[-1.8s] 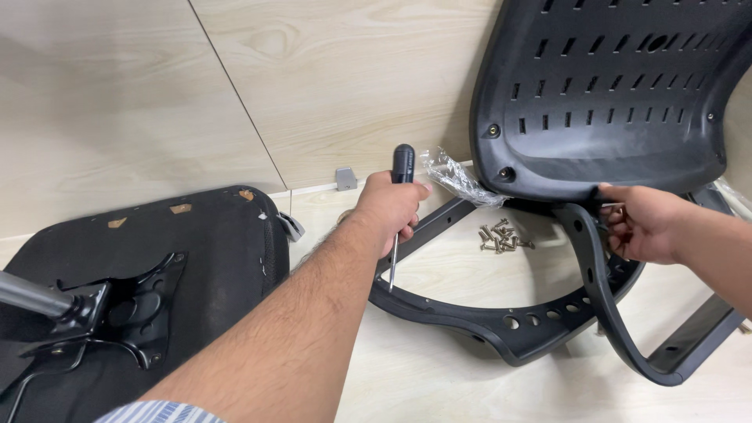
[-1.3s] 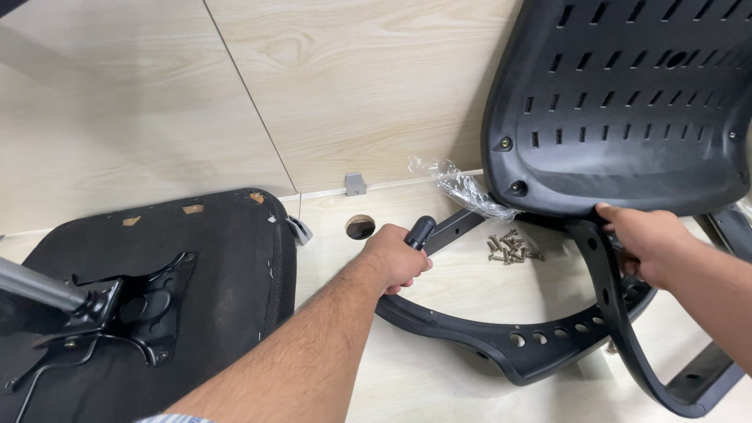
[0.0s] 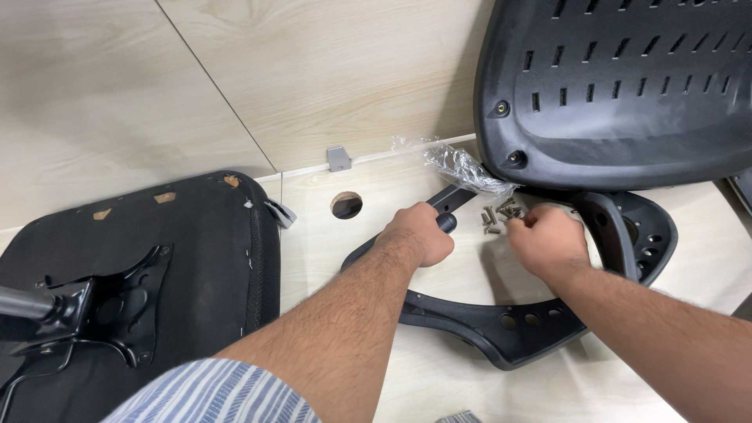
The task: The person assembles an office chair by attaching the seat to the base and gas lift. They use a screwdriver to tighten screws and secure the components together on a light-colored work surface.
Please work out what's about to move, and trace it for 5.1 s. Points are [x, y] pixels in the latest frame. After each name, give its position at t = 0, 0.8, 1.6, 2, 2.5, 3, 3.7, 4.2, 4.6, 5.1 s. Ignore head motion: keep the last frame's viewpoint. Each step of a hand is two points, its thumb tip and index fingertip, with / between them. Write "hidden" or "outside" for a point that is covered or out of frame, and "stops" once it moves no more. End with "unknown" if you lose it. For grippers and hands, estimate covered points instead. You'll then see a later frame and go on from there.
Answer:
black-handled screwdriver: [443, 223] [445, 222] [445, 221] [444, 221] [445, 218] [441, 220] [448, 218] [501, 226] [510, 255] [491, 228]
black loop armrest with silver trim: [619, 253] [619, 253] [619, 253] [619, 253] [619, 253] [619, 253] [619, 253] [619, 253] [697, 343] outside
black slotted chair backrest: [629, 65] [629, 65] [629, 65] [629, 65] [629, 65] [629, 65] [629, 65] [629, 65] [682, 23] [670, 30]
handful of metal screws: [510, 214] [510, 210] hidden hidden [507, 221] [516, 210] [527, 227] [652, 249] hidden hidden
left hand: [435, 244]/[435, 226] [438, 242]/[433, 218] [434, 243]/[434, 220] [433, 241]/[433, 217] [435, 241]/[438, 221] [435, 242]/[441, 212] [444, 240]/[440, 209] [521, 252]/[502, 247] [531, 170]/[517, 196] [499, 160]/[486, 175]
right hand: [516, 226]/[527, 226] [498, 216]/[511, 212] [509, 203]/[521, 183] [515, 211]/[523, 207] [514, 219]/[508, 219] [518, 212]/[526, 212] [530, 227]/[537, 250] [649, 245]/[636, 241] [586, 273]/[613, 279] [642, 304]/[640, 301]

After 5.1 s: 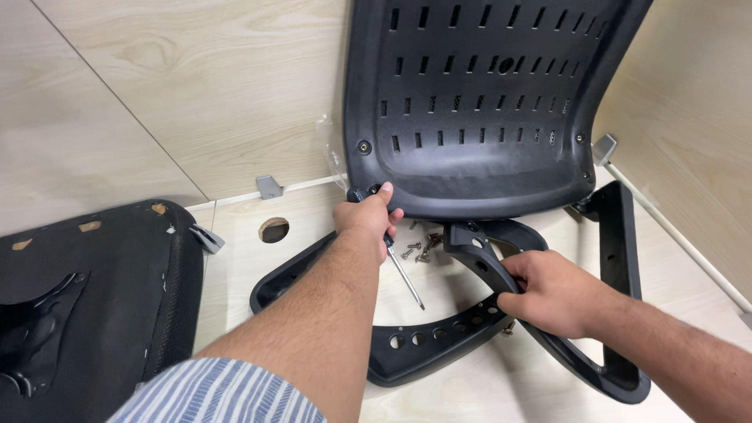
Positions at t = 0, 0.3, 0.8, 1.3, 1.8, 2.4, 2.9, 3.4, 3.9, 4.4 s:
black-handled screwdriver: [389, 247] [375, 258] [360, 294] [329, 315] [139, 421] outside outside hidden hidden hidden
black loop armrest with silver trim: [552, 329] [541, 319] [527, 322] [528, 326] [528, 326] hidden hidden hidden hidden hidden
black slotted chair backrest: [482, 82] [476, 79] [381, 127] stops
handful of metal screws: hidden hidden [503, 248] [426, 253] [173, 399] outside outside outside hidden hidden
left hand: [389, 186]/[382, 200] [379, 197]/[374, 212] [370, 243]/[369, 249] [353, 261]/[347, 266] [173, 351]/[175, 359] outside outside outside outside outside
right hand: [501, 303]/[505, 301] [479, 279]/[502, 292] [471, 239]/[486, 260] [442, 236]/[429, 243] [241, 350]/[251, 355] [57, 388]/[58, 391] [46, 369]/[50, 367] [49, 383]/[61, 371] [48, 388]/[60, 374] [45, 382]/[62, 373]

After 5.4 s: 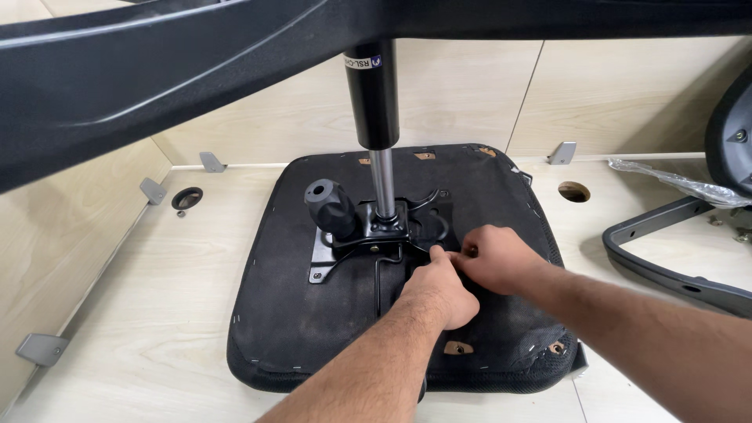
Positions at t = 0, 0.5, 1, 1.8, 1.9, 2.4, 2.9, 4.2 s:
black-handled screwdriver: hidden hidden hidden [471, 229] [492, 220] [487, 202] [482, 210] [478, 210]
handful of metal screws: hidden hidden [503, 240] [498, 267] stops
left hand: [457, 308]/[431, 251] [460, 306]/[432, 249] [453, 302]/[422, 243] [485, 190]/[482, 177] [478, 187]/[478, 177] [456, 269]/[452, 261] [456, 269]/[455, 262] [457, 270]/[457, 265]
right hand: [450, 259]/[470, 263] [461, 265]/[477, 267] [500, 253]/[488, 230] [470, 230]/[473, 244] [483, 212]/[481, 225] [489, 208]/[477, 185] [475, 215]/[469, 199] [471, 217]/[467, 201]

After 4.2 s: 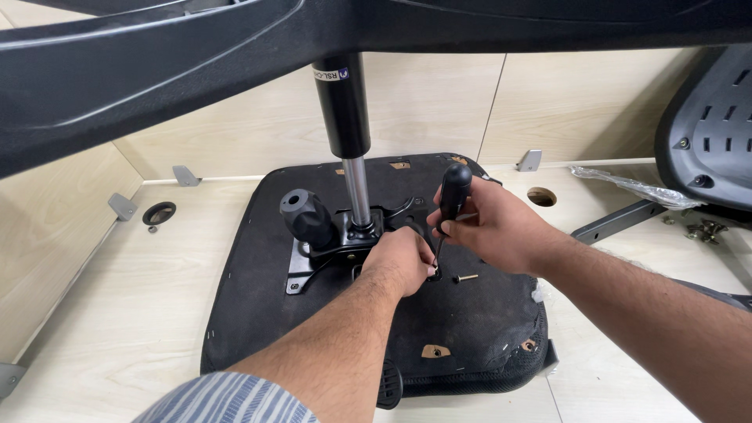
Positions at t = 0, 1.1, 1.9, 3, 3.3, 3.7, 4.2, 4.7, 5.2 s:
black-handled screwdriver: [449, 214] [450, 209] [439, 201] [449, 206] [446, 202] [435, 199] [444, 199] [450, 200] [440, 202]
left hand: [433, 273]/[433, 268] [478, 194]/[471, 164] [460, 182]/[447, 165] [477, 184]/[466, 170] [467, 186]/[466, 166] [455, 176]/[446, 158] [462, 171]/[458, 154] [470, 179]/[464, 147] [468, 179]/[462, 162]
right hand: [442, 221]/[438, 206] [441, 227]/[453, 202] [437, 220]/[455, 216] [441, 222]/[450, 211] [448, 225]/[452, 216] [431, 221]/[427, 198] [440, 215]/[440, 206] [444, 219]/[447, 203] [436, 226]/[441, 219]

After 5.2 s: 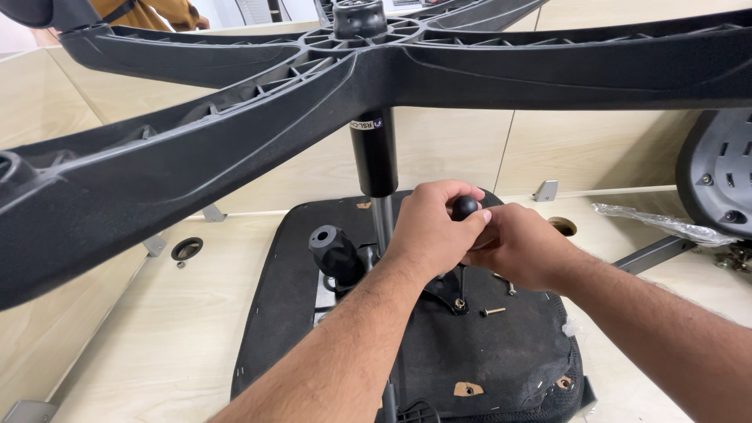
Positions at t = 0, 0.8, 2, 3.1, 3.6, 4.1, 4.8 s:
black-handled screwdriver: [463, 235] [466, 234] [467, 237] [463, 230] [468, 238] [548, 215] [675, 237]
left hand: [489, 213]/[482, 197] [490, 221]/[475, 195] [486, 225]/[483, 203] [479, 216]/[475, 194] [481, 247]/[477, 244] [562, 222]/[553, 221] [703, 254]/[691, 260]
right hand: [460, 257]/[463, 251] [463, 253]/[468, 233] [458, 255]/[471, 241] [463, 258]/[461, 241] [658, 251]/[678, 227] [662, 303]/[673, 267] outside

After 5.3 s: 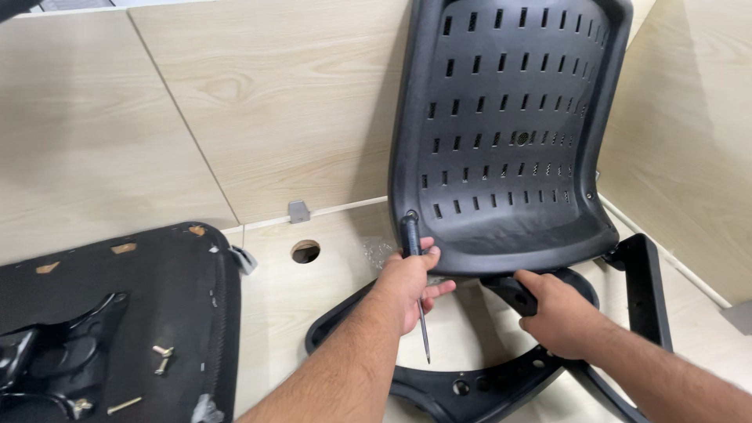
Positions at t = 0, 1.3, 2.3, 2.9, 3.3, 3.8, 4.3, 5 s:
black-handled screwdriver: [416, 282] [388, 224] [391, 262] [408, 253] [418, 279] [425, 297] [445, 278] [431, 270]
black loop armrest with silver trim: [593, 347] outside [751, 219] [724, 225] [710, 209] stops
black loop armrest: [452, 347] [452, 347] [452, 347] [452, 347] [486, 356] [481, 356] [496, 352] [503, 342]
black slotted chair backrest: [511, 135] [521, 117] [491, 133] [487, 138] stops
left hand: [434, 253]/[430, 245] [407, 217]/[400, 215] [407, 251]/[406, 242] [415, 272]/[417, 267] [445, 309]/[411, 279] [418, 315]/[422, 300] [437, 289]/[443, 287] [445, 292]/[430, 286]
right hand: [527, 323]/[518, 276] outside outside [735, 247]/outside [640, 328]/[631, 298] [611, 279]/[602, 272] [536, 312]/[527, 304] [507, 299]/[497, 293]

